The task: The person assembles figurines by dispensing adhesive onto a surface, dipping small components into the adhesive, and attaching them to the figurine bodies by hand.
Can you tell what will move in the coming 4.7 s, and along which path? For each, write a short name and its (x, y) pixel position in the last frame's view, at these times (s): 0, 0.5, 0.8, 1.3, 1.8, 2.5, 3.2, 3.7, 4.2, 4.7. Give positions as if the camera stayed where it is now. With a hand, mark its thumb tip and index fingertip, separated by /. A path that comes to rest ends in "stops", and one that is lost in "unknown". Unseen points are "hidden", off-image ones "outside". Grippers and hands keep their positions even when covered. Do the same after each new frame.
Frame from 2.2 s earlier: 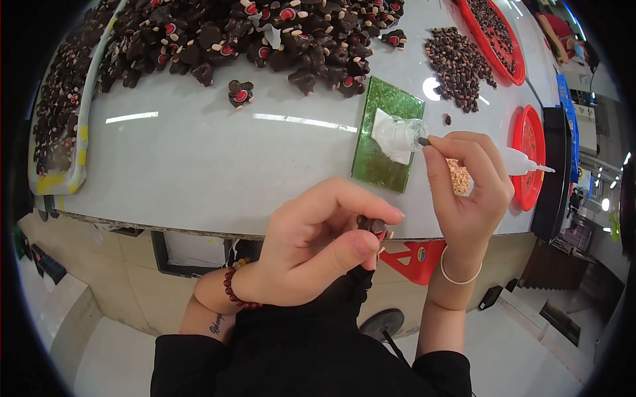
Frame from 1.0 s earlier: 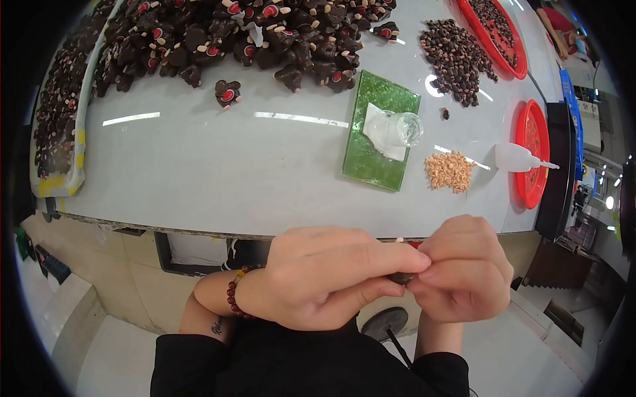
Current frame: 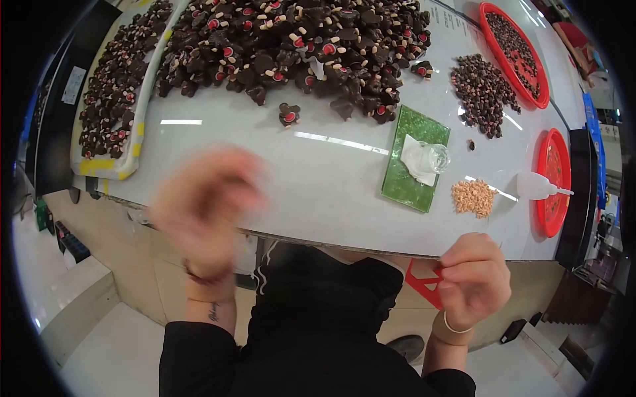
brown bear figurine with red belly: (289, 114) (289, 114) (290, 139) (376, 254) (356, 253) (359, 282) (360, 271) (382, 273) (420, 268) (427, 284)
tiny beige figurine part: hidden hidden hidden hidden (472, 216) (480, 205) (435, 168) (445, 262) (434, 278) (437, 288)
left hand: (240, 190)/(246, 164) (206, 102)/(188, 72) (270, 136)/(269, 116) (351, 280)/(332, 230) (347, 285)/(335, 240) (357, 307)/(363, 272) (351, 289)/(365, 259) (366, 282)/(387, 254) (397, 263)/(421, 253) (406, 281)/(424, 270)
right hand: (433, 277)/(448, 271) (481, 250)/(489, 245) (506, 228)/(512, 222) (481, 222)/(486, 217) (478, 223)/(484, 217) (486, 201)/(493, 199) (454, 168)/(453, 164) (439, 249)/(449, 243) (427, 275)/(442, 273) (418, 282)/(440, 278)

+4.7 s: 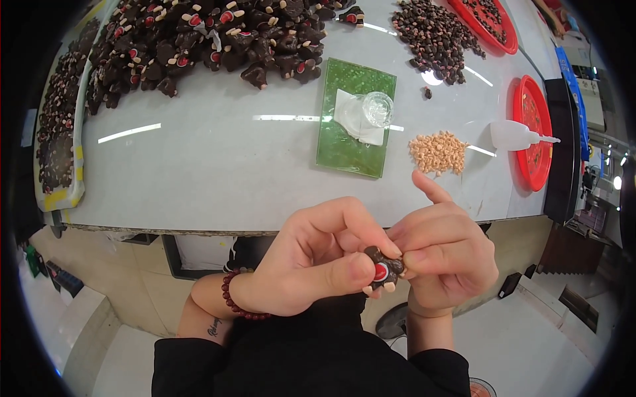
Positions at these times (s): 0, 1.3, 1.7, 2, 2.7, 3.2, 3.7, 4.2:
brown bear figurine with red belly: (384, 269) (371, 270) (357, 252) (344, 236) (330, 230) (329, 234) (327, 230) (370, 262)
small dark brown figurine part: (427, 93) hidden (378, 270) (417, 150) (389, 118) (389, 120) (381, 117) (372, 292)
left hand: (357, 266)/(382, 249) (376, 282)/(384, 264) (365, 266)/(368, 264) (341, 249)/(363, 242) (335, 258)/(342, 221) (331, 255)/(348, 223) (333, 251)/(346, 215) (360, 290)/(375, 238)
right hand: (380, 262)/(405, 257) (381, 271)/(391, 262) (385, 261)/(386, 261) (430, 157)/(435, 160) (406, 128)/(415, 131) (408, 128)/(417, 131) (401, 130)/(409, 130) (366, 268)/(378, 293)

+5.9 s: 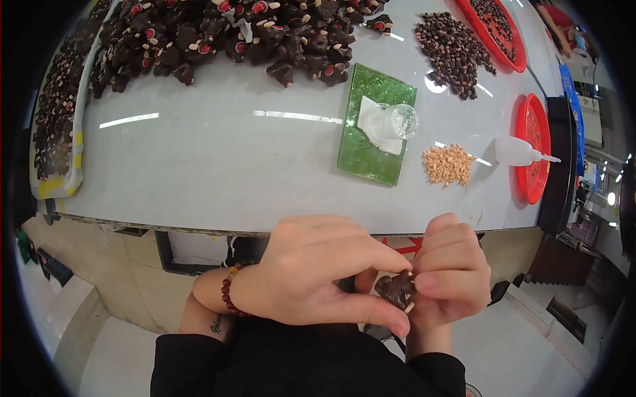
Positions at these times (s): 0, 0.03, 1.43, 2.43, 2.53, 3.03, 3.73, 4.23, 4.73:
white plastic glue bottle: (516, 152) (516, 152) (516, 152) (493, 123) (494, 124) (496, 124) (498, 124) (515, 141) (517, 138)
brown bear figurine with red belly: hidden hidden (101, 100) (330, 285) (324, 280) (326, 266) (332, 252) (367, 261) (385, 258)
left hand: (394, 332)/(407, 263) (394, 335)/(407, 266) (113, 94)/(103, 87) (364, 315)/(365, 310) (360, 305)/(359, 303) (364, 285)/(360, 288) (364, 269)/(372, 267) (372, 270)/(388, 253) (386, 265)/(391, 248)
right hand: (389, 274)/(409, 282) (389, 275)/(407, 284) (486, 215)/(497, 203) (489, 132)/(476, 91) (491, 129)/(476, 91) (487, 123)/(480, 92) (496, 130)/(486, 90) (507, 139)/(517, 125) (480, 170)/(484, 164)

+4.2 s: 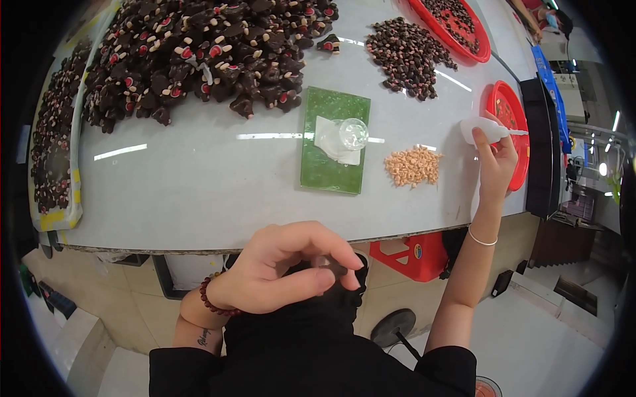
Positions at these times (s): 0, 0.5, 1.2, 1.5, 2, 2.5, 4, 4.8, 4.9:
brown bear figurine with red belly: (330, 267) (347, 263) (342, 259) (334, 247) (341, 260) (339, 247) (297, 259) (346, 261) (346, 259)
tiny beige figurine part: hidden hidden (439, 147) (426, 175) (381, 257) (378, 260) hidden (365, 271) (365, 270)
left hand: (334, 274)/(351, 258) (348, 269)/(353, 253) (343, 266)/(351, 249) (345, 260)/(359, 248) (370, 264)/(373, 253) (342, 254)/(357, 248) (286, 265)/(302, 248) (339, 252)/(350, 251) (340, 250)/(349, 251)
right hand: (475, 130)/(484, 114) (450, 166)/(452, 159) (445, 155)/(447, 146) (454, 170)/(460, 166) (372, 248)/(382, 249) (372, 256)/(378, 245) (393, 184)/(396, 172) (345, 264)/(375, 265) (343, 266)/(374, 263)

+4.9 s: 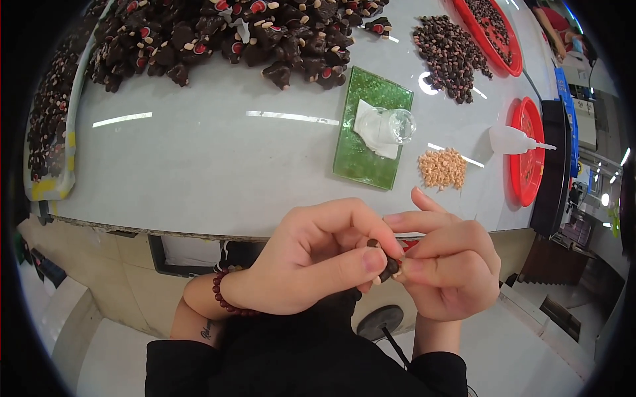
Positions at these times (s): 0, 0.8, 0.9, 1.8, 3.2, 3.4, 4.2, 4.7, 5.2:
brown bear figurine with red belly: (385, 262) (365, 240) (366, 238) (389, 252) (370, 247) (382, 258) (386, 273) (385, 274) (380, 275)
small dark brown figurine part: hidden (460, 99) (458, 103) (405, 257) (438, 192) (399, 287) (400, 273) hidden hidden
left hand: (384, 253)/(385, 252) (348, 203)/(386, 230) (348, 197)/(389, 224) (389, 274)/(386, 249) (369, 296)/(376, 225) (377, 308)/(393, 234) (392, 304)/(399, 255) (392, 290)/(400, 259) (384, 294)/(390, 262)
right hand: (376, 268)/(411, 268) (463, 107)/(469, 99) (463, 110)/(469, 104) (389, 258)/(408, 247) (428, 185)/(444, 178) (396, 262)/(410, 284) (393, 272)/(399, 283) (394, 266)/(397, 279) (387, 268)/(391, 282)

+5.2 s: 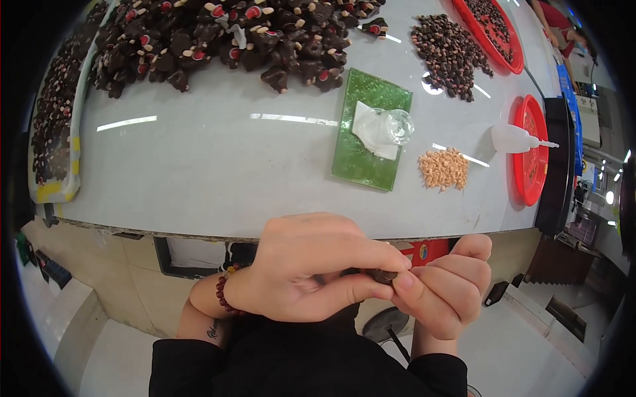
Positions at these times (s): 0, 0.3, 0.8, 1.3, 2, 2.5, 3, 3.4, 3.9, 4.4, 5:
brown bear figurine with red belly: (383, 276) (126, 139) hidden hidden hidden hidden hidden hidden hidden hidden hidden
brown bear figurine with red belly: hidden hidden (129, 84) (155, 199) (389, 254) (362, 249) (344, 257) (337, 264) (366, 271) (387, 272) (370, 253)
tiny beige figurine part: hidden hidden hidden (447, 190) (453, 282) (445, 221) (417, 148) (410, 146) (397, 287) (404, 283) (390, 262)
left hand: (386, 294)/(393, 262) (141, 140)/(131, 117) (140, 89)/(126, 73) (140, 245)/(138, 164) (383, 267)/(406, 244) (348, 257)/(374, 234) (342, 264)/(350, 243) (321, 265)/(354, 253) (341, 254)/(389, 263) (366, 258)/(401, 261) (349, 227)/(379, 247)
right hand: (390, 269)/(393, 282) (411, 255)/(418, 260) (426, 241)/(435, 239) (450, 198)/(458, 195) (441, 293)/(465, 277) (436, 221)/(448, 216) (432, 153)/(439, 139) (430, 152)/(437, 141) (378, 266)/(399, 275) (385, 263)/(410, 269) (474, 111)/(473, 101)

